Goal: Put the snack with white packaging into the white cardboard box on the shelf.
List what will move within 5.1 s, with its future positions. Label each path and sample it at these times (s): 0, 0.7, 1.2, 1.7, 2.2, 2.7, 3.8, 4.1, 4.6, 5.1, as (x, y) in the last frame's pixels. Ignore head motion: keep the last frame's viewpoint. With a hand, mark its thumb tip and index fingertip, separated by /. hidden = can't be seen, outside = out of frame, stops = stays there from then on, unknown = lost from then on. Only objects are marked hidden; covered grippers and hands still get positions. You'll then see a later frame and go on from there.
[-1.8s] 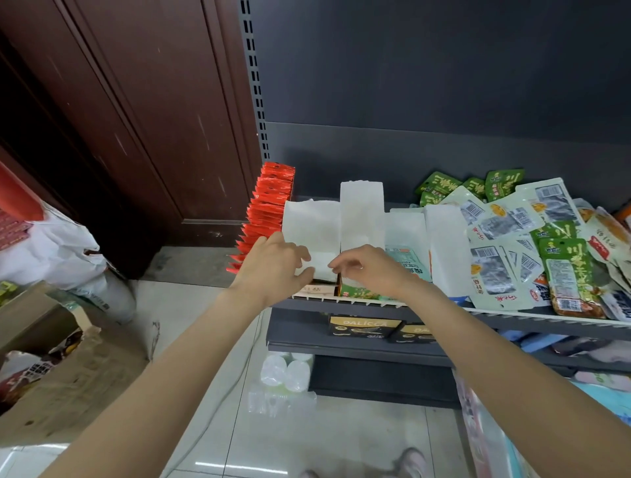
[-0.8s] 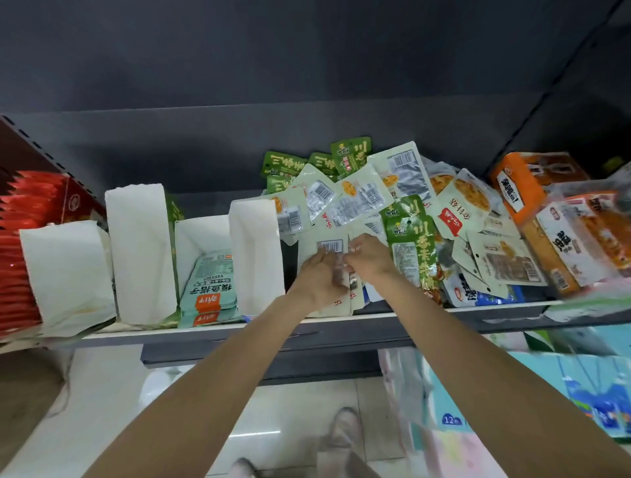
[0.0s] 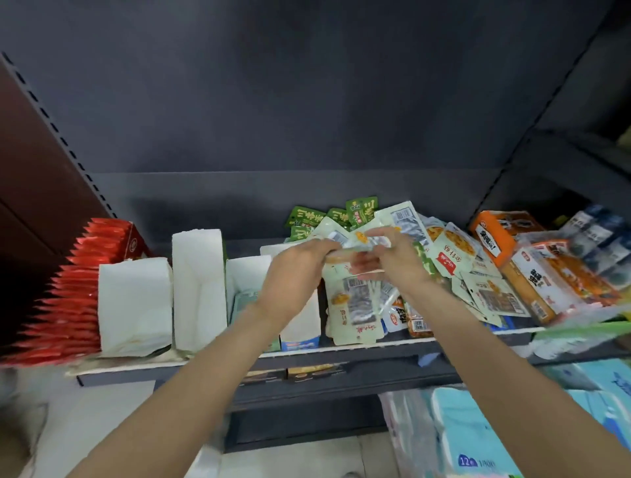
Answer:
white enoki snack packet: (347, 252) (119, 311) (151, 343) (143, 343) (136, 343) (136, 343) (136, 343) (136, 343) (136, 343) hidden
white enoki snack packet: (355, 304) (355, 304) (355, 304) (355, 304) (363, 302) (369, 295) (292, 248) (181, 268) (114, 305) (138, 341)
left hand: (319, 258)/(338, 243) (79, 298)/(105, 286) (123, 344)/(131, 352) (179, 312)/(191, 311) (364, 305)/(354, 291) (392, 326)/(367, 283) (277, 236)/(274, 225) (138, 260)/(142, 249) (53, 300)/(44, 305) (102, 336)/(115, 329)
right hand: (369, 251)/(362, 238) (142, 306)/(149, 311) (162, 340)/(157, 338) (227, 300)/(207, 298) (380, 299)/(376, 284) (377, 285)/(382, 298) (312, 259)/(331, 273) (202, 282)/(200, 268) (137, 308)/(141, 303) (145, 338)/(139, 332)

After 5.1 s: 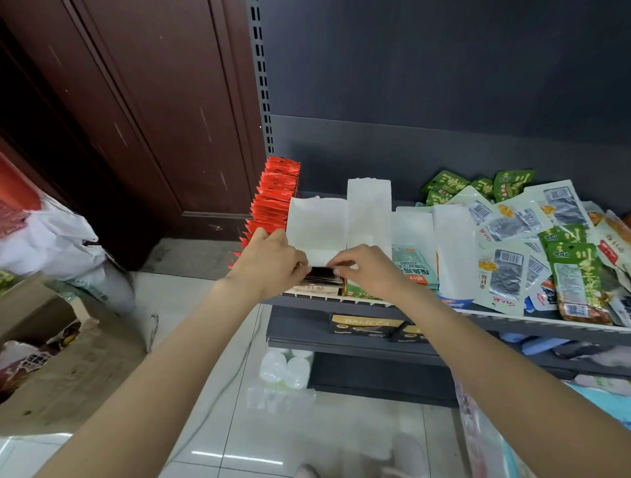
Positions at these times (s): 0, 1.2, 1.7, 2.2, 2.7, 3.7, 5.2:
white enoki snack packet: (503, 276) (511, 269) (517, 273) (528, 270) (511, 216) (317, 264) (313, 268)
white enoki snack packet: hidden hidden hidden hidden (512, 283) (512, 283) (534, 267)
left hand: (311, 258)/(308, 255) (518, 276)/(511, 267) (524, 309)/(517, 277) (520, 274)/(525, 272) (491, 211)/(490, 201) (293, 257)/(295, 262) (549, 290)/(540, 283)
right hand: (336, 268)/(325, 262) (519, 271)/(524, 281) (545, 282)/(551, 284) (545, 283)/(542, 255) (526, 221)/(517, 224) (334, 267)/(326, 259) (545, 270)/(551, 276)

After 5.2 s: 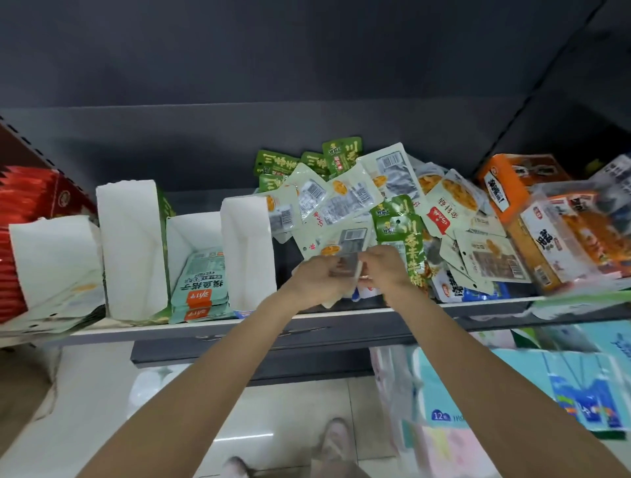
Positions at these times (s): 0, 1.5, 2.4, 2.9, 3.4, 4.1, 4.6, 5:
white enoki snack packet: (343, 256) (36, 287) (59, 307) (59, 307) (59, 307) (59, 307) (59, 307) hidden
white enoki snack packet: hidden (359, 254) (359, 254) (338, 264) (340, 244) (56, 255) (24, 287) (66, 303)
left hand: (348, 284)/(351, 273) outside (178, 267)/(196, 249) (325, 277)/(319, 252) (312, 233)/(317, 228) outside outside (2, 311)/(19, 312)
right hand: (360, 256)/(358, 265) (49, 288)/(56, 266) (239, 244)/(219, 234) (371, 275)/(341, 233) (369, 261)/(354, 238) (54, 279)/(72, 264) (20, 296)/(25, 282) (69, 303)/(61, 293)

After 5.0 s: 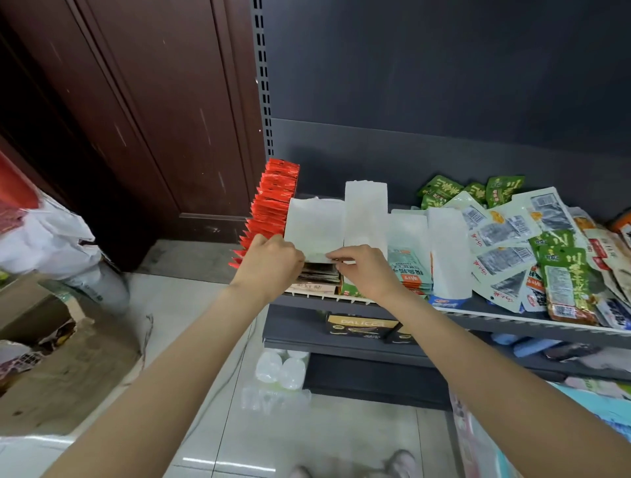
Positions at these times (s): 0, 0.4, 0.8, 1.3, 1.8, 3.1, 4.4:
white enoki snack packet: (503, 261) (503, 261) (510, 258) (514, 261) (514, 207) (317, 265) (312, 263)
left hand: (298, 257)/(299, 261) (415, 244)/(417, 239) (490, 274)/(488, 259) (494, 272)/(498, 274) (510, 200)/(495, 161) (292, 260)/(298, 262) (481, 277)/(484, 268)
right hand: (340, 261)/(327, 253) (447, 240)/(429, 235) (518, 277)/(519, 247) (525, 280)/(524, 246) (542, 210)/(533, 219) (345, 263)/(327, 258) (523, 281)/(521, 247)

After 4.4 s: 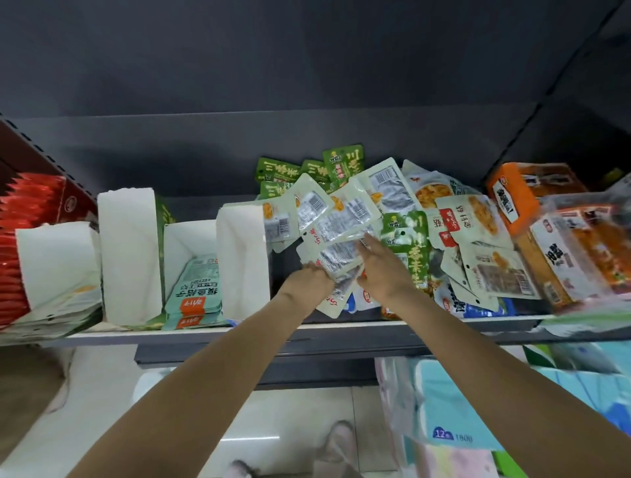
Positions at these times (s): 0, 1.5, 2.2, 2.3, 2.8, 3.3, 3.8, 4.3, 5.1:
white enoki snack packet: (338, 258) (31, 277) (62, 294) (62, 294) (62, 294) (62, 294) (62, 294) (62, 294) hidden
white enoki snack packet: hidden (312, 268) (312, 268) (312, 268) (344, 255) (349, 247) (247, 205) (20, 249) (78, 309)
left hand: (304, 279)/(319, 264) outside (89, 282)/(111, 264) (137, 280)/(158, 261) (331, 285)/(316, 245) (316, 252)/(328, 244) (224, 207)/(198, 165) outside (41, 297)/(62, 277)
right hand: (358, 274)/(358, 234) (43, 284)/(57, 276) (154, 276)/(133, 268) (218, 271)/(197, 258) (357, 275)/(362, 233) (360, 259)/(357, 232) (270, 220)/(257, 205) (31, 264)/(42, 258) (78, 292)/(72, 287)

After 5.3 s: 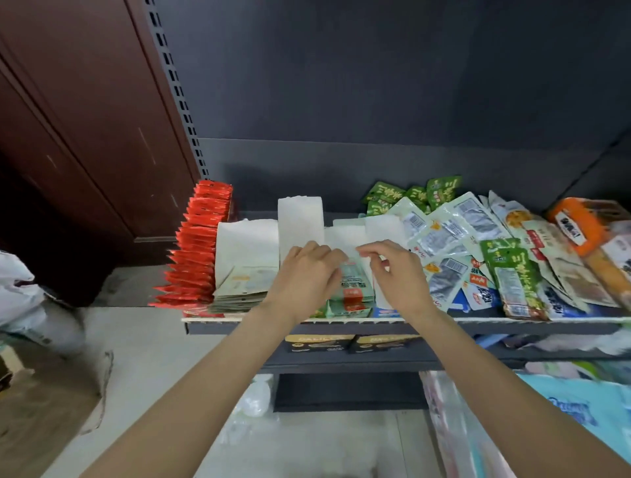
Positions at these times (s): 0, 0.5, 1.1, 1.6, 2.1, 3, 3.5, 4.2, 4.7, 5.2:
white enoki snack packet: (441, 236) (442, 233) (447, 234) (416, 213) (247, 249) (240, 288) stops
white enoki snack packet: (446, 279) (446, 279) (446, 279) (446, 279) (446, 279) (446, 279) (445, 276) (449, 253) (379, 228) (238, 269)
left hand: (340, 265)/(347, 253) (440, 260)/(430, 242) (437, 242)/(446, 228) (408, 198)/(398, 184) (211, 236)/(219, 232) (296, 269)/(304, 259) (466, 288)/(450, 273) (430, 244)/(438, 246) (354, 217)/(368, 218) (205, 264)/(204, 248)
right hand: (374, 256)/(356, 248) (454, 265)/(463, 227) (456, 254)/(452, 221) (443, 201)/(440, 214) (261, 252)/(263, 246) (344, 260)/(327, 251) (450, 293)/(452, 256) (472, 263)/(464, 250) (400, 226)/(389, 225) (258, 269)/(256, 259)

